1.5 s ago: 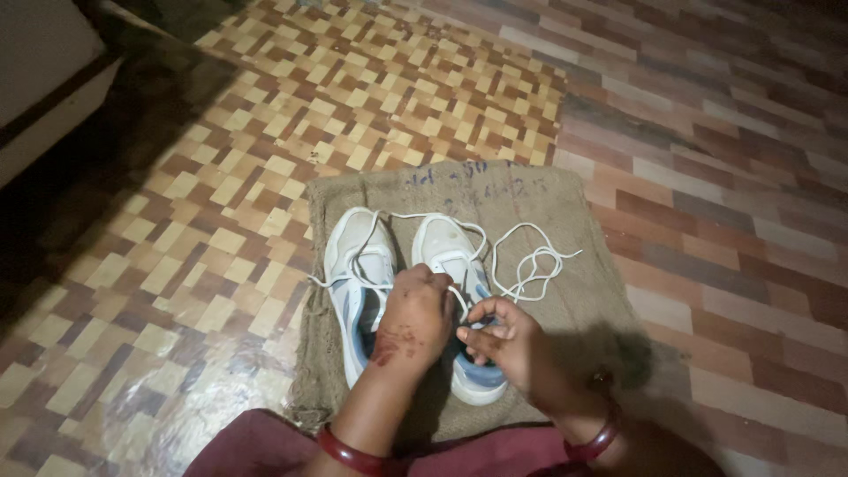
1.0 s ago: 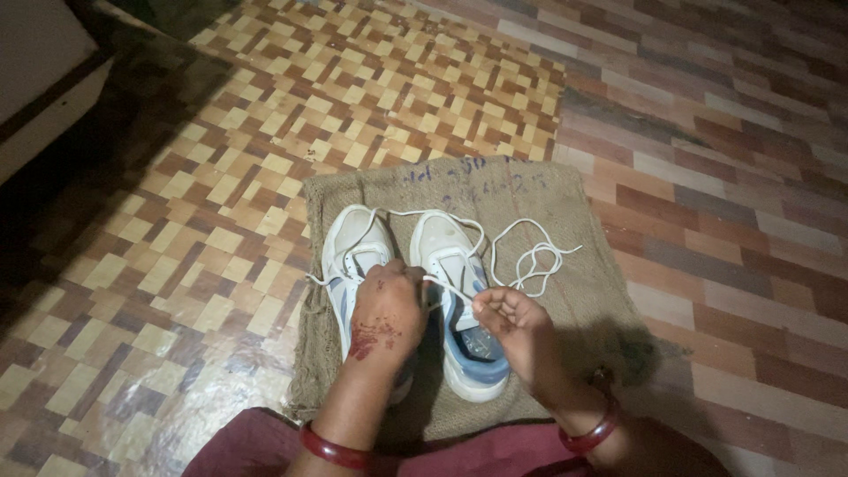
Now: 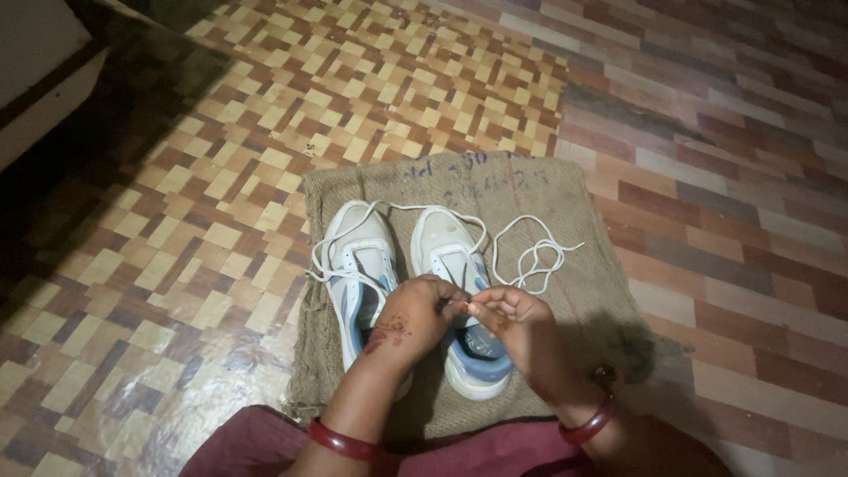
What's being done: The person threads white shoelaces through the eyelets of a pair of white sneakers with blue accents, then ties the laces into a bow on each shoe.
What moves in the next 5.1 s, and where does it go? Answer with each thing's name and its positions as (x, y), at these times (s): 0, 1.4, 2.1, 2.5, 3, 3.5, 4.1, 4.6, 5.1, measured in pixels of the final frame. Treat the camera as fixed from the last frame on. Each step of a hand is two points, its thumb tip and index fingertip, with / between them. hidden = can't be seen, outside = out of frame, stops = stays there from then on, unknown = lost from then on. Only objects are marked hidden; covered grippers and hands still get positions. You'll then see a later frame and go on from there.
white shoelace: (468, 258) (426, 208) (425, 204) (427, 202) (435, 205) (429, 256) (421, 207) (434, 206) (515, 263)
white sneaker with blue accents: (457, 284) (447, 298) (450, 296) (450, 297) (452, 295) (458, 298) stops
left hand: (464, 308)/(463, 302) (417, 254)/(418, 256) (426, 254)/(425, 253) (423, 252)/(421, 255) (426, 261)/(420, 255) (402, 236)/(395, 236) (443, 267)/(412, 258) (451, 283)/(408, 253) (446, 282)/(409, 257)
right hand: (475, 309)/(471, 304) (449, 269)/(447, 259) (444, 266)/(443, 257) (441, 269)/(438, 261) (469, 257)/(471, 246) (457, 260)/(458, 253) (448, 263)/(451, 261) (467, 257)/(470, 259) (688, 262)/(706, 272)

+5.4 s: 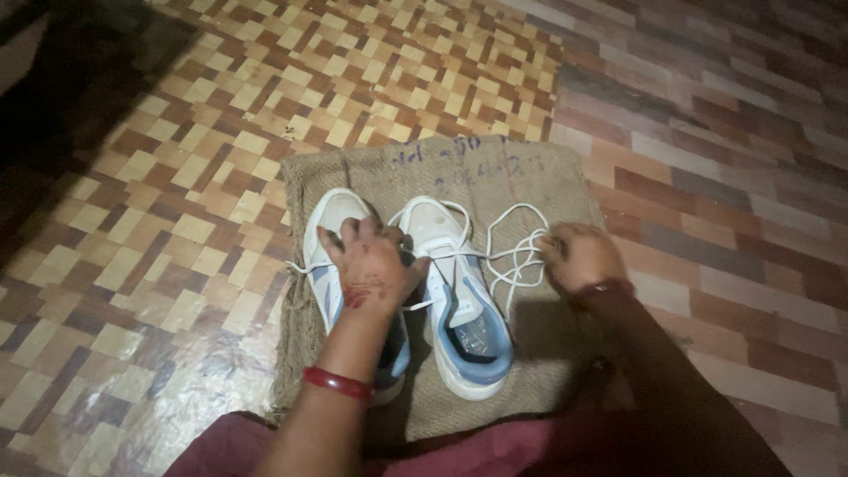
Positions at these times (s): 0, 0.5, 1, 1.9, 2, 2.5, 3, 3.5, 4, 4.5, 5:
white shoelace: (477, 253) (433, 185) (450, 241) (456, 249) (456, 252) (459, 255) (476, 263) (451, 255) (455, 249) (459, 246) (448, 259)
white sneaker with blue accents: (457, 297) (453, 288) (454, 273) (459, 294) (460, 291) (456, 296) (456, 290) (458, 292) stops
left hand: (428, 263)/(398, 241) (426, 255)/(390, 239) (437, 275)/(408, 239) (459, 304)/(417, 239) (462, 304)/(417, 245) (462, 316)/(418, 258) (456, 304)/(415, 280) (461, 306)/(438, 273) (468, 308)/(439, 273) (468, 309)/(441, 278) (468, 309)/(437, 270)
right hand: (542, 241)/(550, 233) (434, 196)/(433, 176) (490, 276)/(482, 259) (475, 269)/(474, 264) (468, 265)/(468, 263) (487, 269)/(480, 270) (525, 278)/(528, 274) (446, 260)/(450, 250) (463, 252)/(463, 251) (476, 242)/(476, 230) (443, 265)/(441, 257)

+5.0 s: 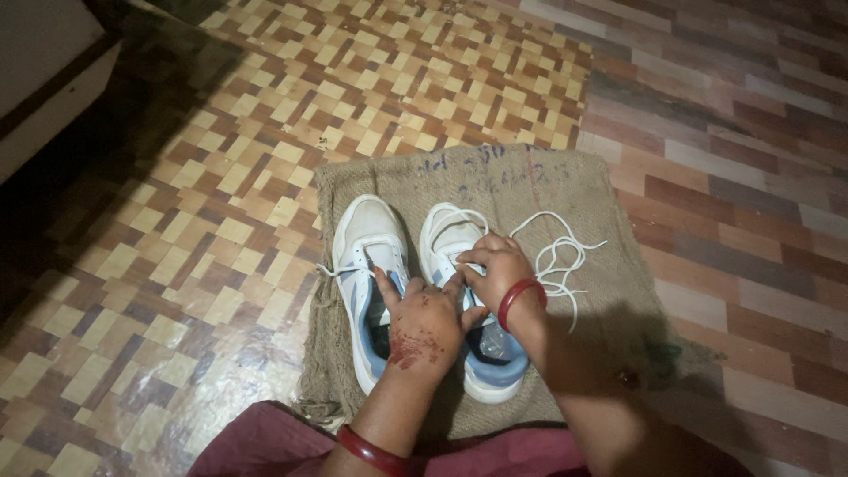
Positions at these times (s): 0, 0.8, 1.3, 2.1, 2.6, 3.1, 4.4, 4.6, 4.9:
white shoelace: (466, 262) (510, 256) (484, 252) (478, 257) (463, 253) (486, 264) (470, 248) (473, 260) (476, 244)
left hand: (485, 311)/(456, 273) (485, 305)/(455, 281) (489, 317)/(442, 285) (485, 305)/(445, 291) (487, 323)/(453, 260) (492, 325)/(450, 267) (426, 243)/(415, 214) (501, 272)/(496, 251) (450, 253)/(445, 249)
right hand: (462, 268)/(460, 261) (568, 253)/(568, 256) (498, 253)/(494, 235) (496, 257)/(492, 256) (509, 270)/(469, 249) (515, 301)/(502, 258) (517, 272)/(508, 263) (505, 274)/(495, 261) (523, 257)/(520, 245)

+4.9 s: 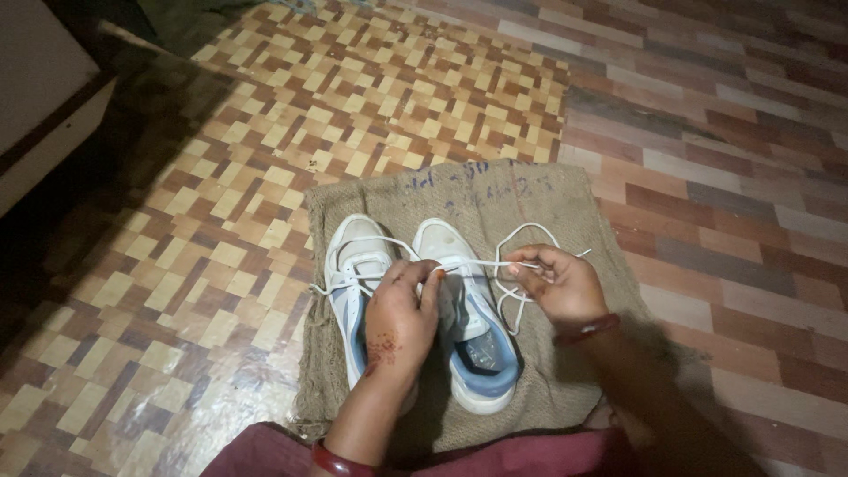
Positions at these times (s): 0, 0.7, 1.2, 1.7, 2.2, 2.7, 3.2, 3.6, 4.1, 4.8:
white shoelace: (464, 262) (420, 265) (414, 258) (411, 250) (407, 249) (409, 252) (410, 244) (558, 254) (506, 270) (467, 275)
left hand: (437, 272)/(433, 268) (454, 297)/(459, 281) (456, 281)/(451, 278) (457, 276)/(455, 276) (456, 278)/(449, 276) (454, 277)/(448, 281) (454, 274)/(457, 258) (455, 276)/(463, 271) (444, 310)/(429, 280) (471, 321)/(448, 292)
right hand: (510, 272)/(506, 261) (479, 290)/(475, 273) (468, 298)/(475, 277) (484, 280)/(476, 274) (476, 285)/(473, 275) (474, 284)/(469, 275) (479, 279)/(474, 277) (700, 221)/(703, 214) (571, 263)/(568, 260) (476, 279)/(478, 265)

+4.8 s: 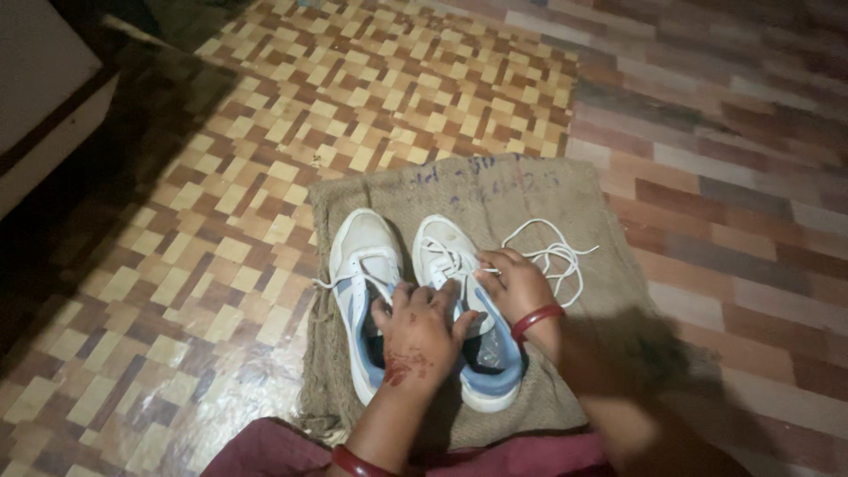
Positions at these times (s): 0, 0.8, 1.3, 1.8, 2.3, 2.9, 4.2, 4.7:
white shoelace: (470, 269) (517, 256) (484, 268) (476, 267) (502, 255) (497, 260) (441, 243) (439, 256)
white sneaker with blue accents: (470, 307) (473, 305) (471, 308) (473, 306) (476, 303) (488, 299) (489, 312) (489, 312)
left hand: (474, 314)/(451, 285) (476, 316)/(452, 283) (480, 329)/(451, 272) (474, 343)/(478, 288) (468, 302)/(440, 263) (498, 329)/(503, 294) (365, 267)/(315, 236) (489, 288)/(492, 270)
right hand: (480, 272)/(481, 259) (608, 224)/(604, 227) (493, 268)/(492, 256) (484, 260)/(486, 256) (523, 282)/(519, 273) (510, 277)/(504, 243) (576, 233)/(575, 225) (498, 280)/(496, 269)

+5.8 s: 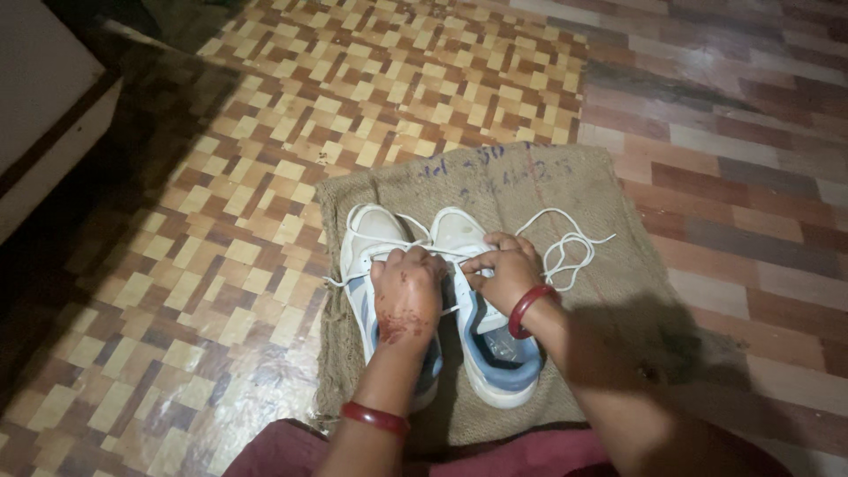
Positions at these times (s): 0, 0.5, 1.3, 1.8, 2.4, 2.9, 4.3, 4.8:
white shoelace: (431, 248) (418, 244) (425, 249) (420, 247) (483, 266) (447, 262) (446, 258) (528, 263)
left hand: (434, 273)/(440, 272) (442, 274)/(441, 268) (435, 274)/(439, 275) (462, 276)/(443, 267) (464, 283)/(439, 273) (381, 243)/(369, 238) (472, 300)/(452, 305) (472, 296)/(442, 299)
right hand: (469, 281)/(469, 270) (465, 283)/(462, 270) (463, 285)/(459, 274) (464, 288)/(458, 279) (548, 256)/(551, 251) (524, 262)/(522, 250) (501, 261)/(497, 263) (728, 173)/(711, 183)

